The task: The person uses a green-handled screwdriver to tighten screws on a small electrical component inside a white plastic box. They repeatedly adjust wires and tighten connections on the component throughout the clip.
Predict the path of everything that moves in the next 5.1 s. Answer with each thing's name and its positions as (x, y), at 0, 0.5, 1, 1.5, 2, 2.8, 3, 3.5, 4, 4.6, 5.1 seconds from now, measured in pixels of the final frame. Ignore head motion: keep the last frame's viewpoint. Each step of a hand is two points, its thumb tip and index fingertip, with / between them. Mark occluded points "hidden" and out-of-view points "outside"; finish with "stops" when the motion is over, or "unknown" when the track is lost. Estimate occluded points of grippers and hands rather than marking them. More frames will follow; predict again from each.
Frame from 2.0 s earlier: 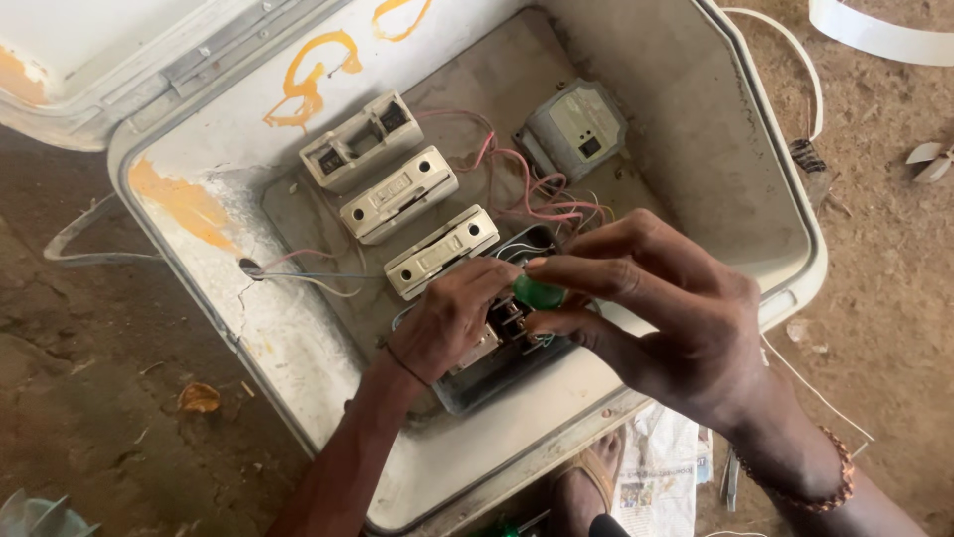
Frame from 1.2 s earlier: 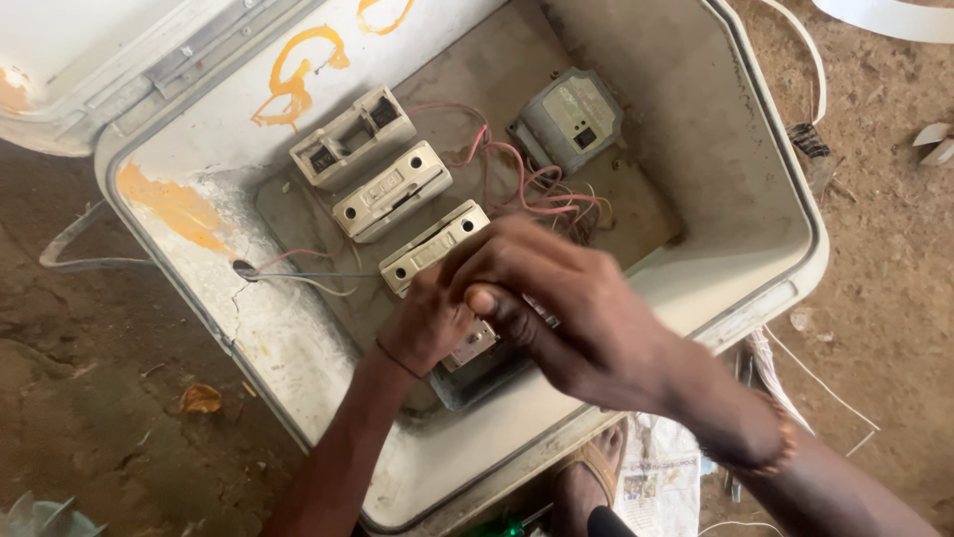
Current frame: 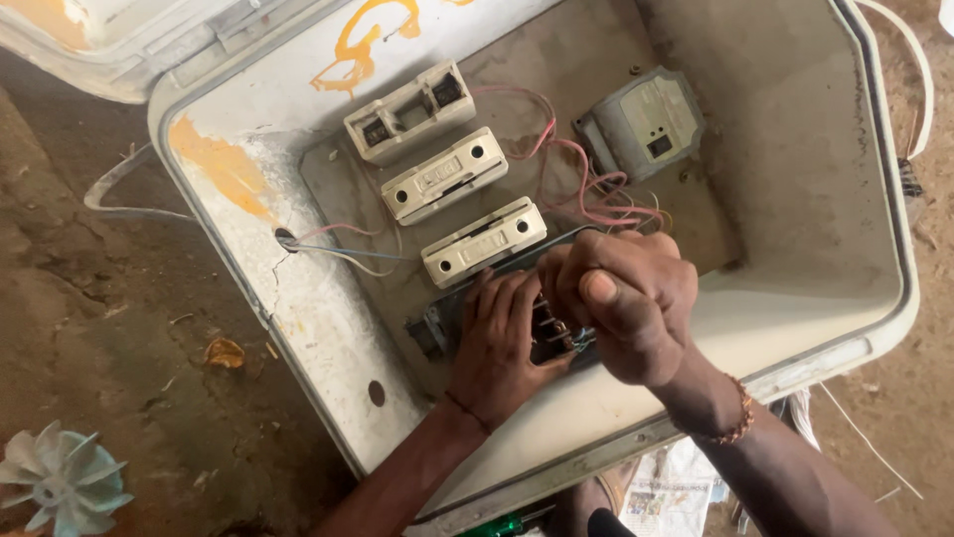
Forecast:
green-handled screwdriver: hidden (557, 326) (575, 322) (592, 327) (577, 330) (552, 334) (556, 333) (572, 340) (573, 324) (589, 335) (565, 317)
left hand: (571, 351)/(541, 273) (563, 341)/(559, 280) (535, 302)/(546, 282) (544, 300)/(556, 279) (564, 335)/(563, 288) (536, 296)/(552, 279) (539, 292)/(553, 276) (551, 300)/(567, 282) (555, 301)/(575, 283) (567, 310)/(593, 296) (555, 311)/(573, 293)
right hand: (597, 276)/(587, 315) (534, 353)/(528, 329) (557, 392)/(521, 366) (593, 359)/(539, 369) (608, 337)/(534, 350) (568, 365)/(559, 319) (568, 361)/(562, 308) (585, 382)/(578, 333) (605, 386)/(590, 340) (644, 391)/(607, 383) (615, 361)/(573, 384)

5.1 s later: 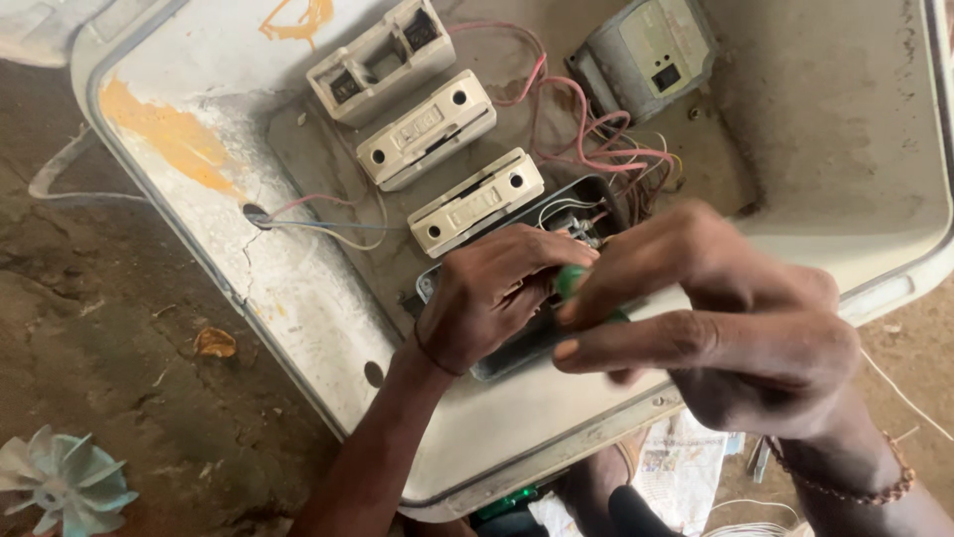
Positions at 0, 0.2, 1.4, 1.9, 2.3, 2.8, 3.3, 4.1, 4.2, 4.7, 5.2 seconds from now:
green-handled screwdriver: (572, 283) (570, 300) (571, 273) (580, 290) (587, 334) (605, 302) (629, 351) (586, 336) (586, 307) (588, 314) (569, 305)
left hand: (560, 277)/(580, 255) (563, 282)/(576, 253) (558, 281)/(576, 252) (538, 274)/(552, 250) (550, 288)/(569, 269) (550, 291)/(603, 265) (564, 290)/(598, 278) (548, 282)/(556, 259) (562, 286)/(574, 264) (548, 284)/(592, 262) (546, 278)/(575, 249)
right hand: (633, 331)/(585, 360) (612, 383)/(566, 366) (622, 331)/(576, 352) (641, 326)/(567, 325) (613, 347)/(596, 318) (581, 366)/(628, 298) (573, 393)/(566, 332) (556, 387)/(565, 341) (561, 401)/(572, 342) (569, 389)/(612, 301) (548, 371)/(586, 286)

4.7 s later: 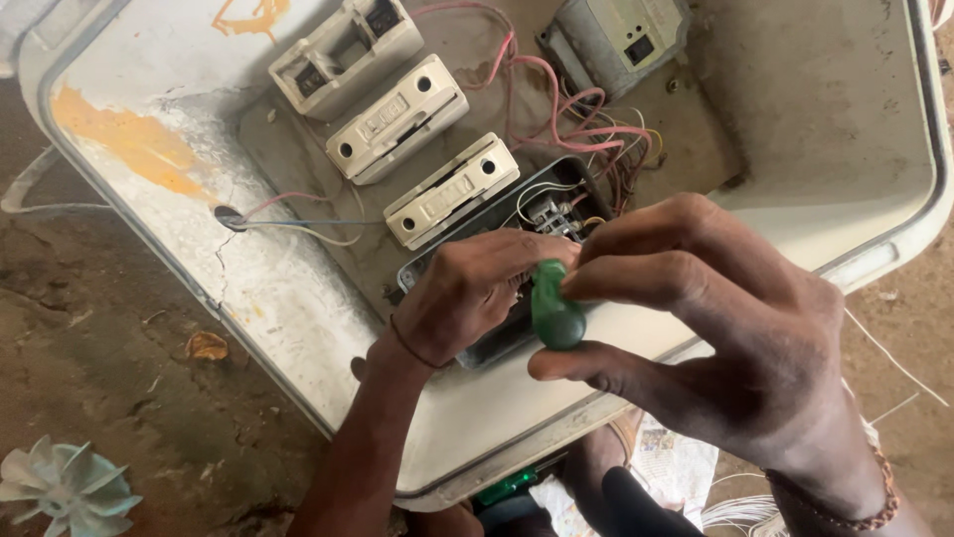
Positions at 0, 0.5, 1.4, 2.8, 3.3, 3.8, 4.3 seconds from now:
green-handled screwdriver: (553, 298) (534, 291) (549, 293) (561, 272) (563, 281) (577, 356) (578, 356)
left hand: (527, 269)/(569, 244) (526, 263)/(552, 233) (536, 269)/(557, 237) (535, 264)/(564, 230) (528, 264)/(563, 239) (554, 301)/(569, 265) (543, 301)/(567, 275)
right hand: (539, 375)/(575, 285) (517, 358)/(548, 270) (500, 362)/(537, 283) (547, 330)/(579, 255) (563, 339)/(583, 277) (589, 445)/(602, 420) (577, 432)/(604, 414)

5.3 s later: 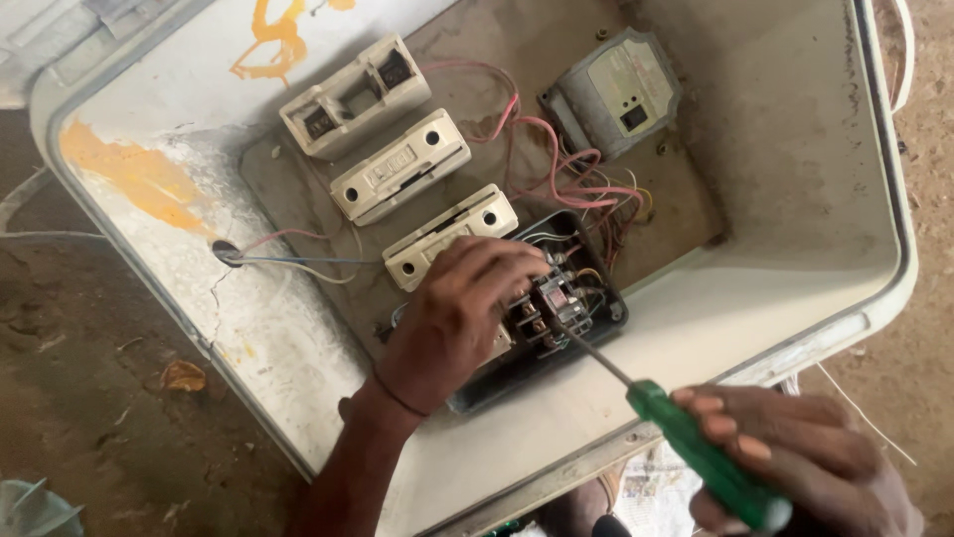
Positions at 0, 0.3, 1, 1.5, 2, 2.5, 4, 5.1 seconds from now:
green-handled screwdriver: (656, 406) (640, 399) (616, 400) (581, 394) (572, 380) outside outside (587, 362)
left hand: (515, 279)/(544, 262) (496, 275)/(524, 252) (492, 272)/(511, 247) (497, 283)/(523, 261) (505, 272)/(526, 256) (272, 371)/(257, 376) (243, 449)/(284, 387) (545, 294)/(563, 287)
right hand: (685, 483)/(737, 436) (654, 474)/(712, 434) (644, 485)/(663, 453) (594, 478)/(594, 446) (606, 485)/(595, 451) outside unknown

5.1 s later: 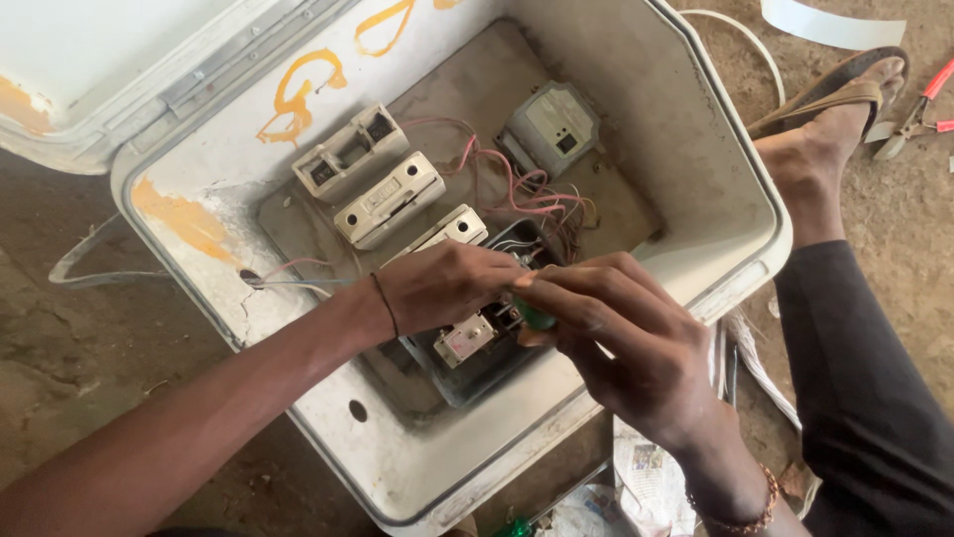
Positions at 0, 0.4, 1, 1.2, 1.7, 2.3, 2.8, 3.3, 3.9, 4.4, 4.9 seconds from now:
green-handled screwdriver: (532, 309) (497, 307) (508, 298) (511, 295) hidden hidden (523, 313) (516, 316) hidden hidden hidden
left hand: (510, 290)/(523, 281) (488, 293)/(495, 282) (491, 293)/(506, 272) (489, 297)/(504, 281) (503, 298)/(505, 293) (504, 307)/(513, 303) (498, 309)/(499, 300) (490, 299)/(501, 290) (479, 319)/(504, 295) (496, 328)/(509, 298) (513, 320)/(512, 301)
right hand: (541, 325)/(526, 280) (492, 325)/(477, 276) (485, 297)/(468, 286) (516, 314)/(494, 295) (519, 292)/(498, 317) (544, 300)/(542, 336) (505, 348)/(498, 321) (528, 316)/(504, 297) (536, 319)/(509, 308) (529, 323)/(505, 309) (522, 301)/(493, 312)

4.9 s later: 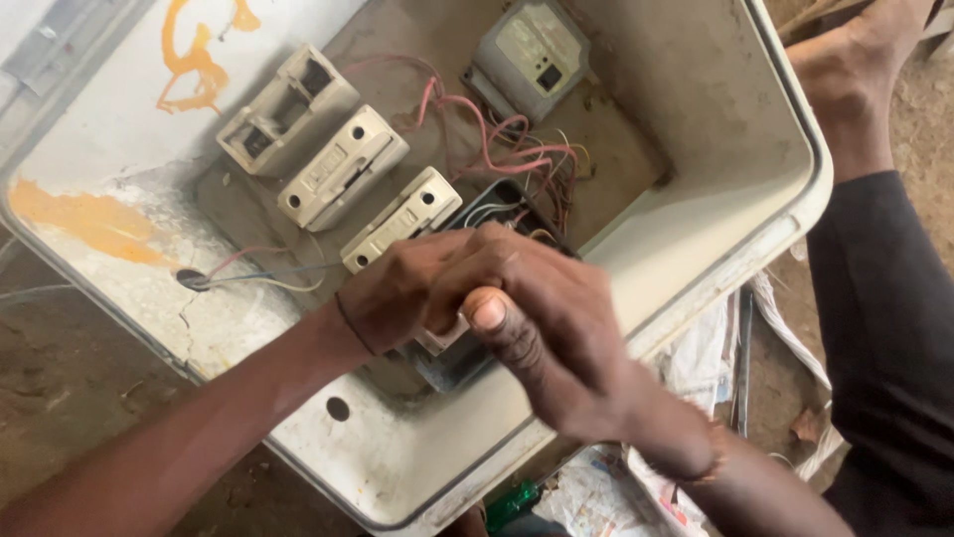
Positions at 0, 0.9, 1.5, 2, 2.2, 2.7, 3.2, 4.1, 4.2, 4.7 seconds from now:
green-handled screwdriver: hidden hidden hidden (497, 331) (495, 326) (490, 314) (503, 319) (525, 328) (504, 286) (502, 298)
left hand: (498, 295)/(495, 273) (502, 308)/(519, 276) (499, 300)/(500, 284) (506, 293)/(507, 259) (501, 297)/(514, 276) (485, 287)/(490, 276) (501, 283)/(503, 278) (509, 290)/(506, 262) (513, 288)/(506, 264) (502, 281)/(496, 260)
right hand: (487, 312)/(459, 314) (482, 332)/(510, 353) (516, 293)/(498, 319) (497, 377)/(482, 327) (529, 325)/(489, 329) (525, 396)/(482, 371) (544, 310)/(501, 322) (506, 390)/(490, 330) (497, 366)/(477, 340) (503, 397)/(479, 348)

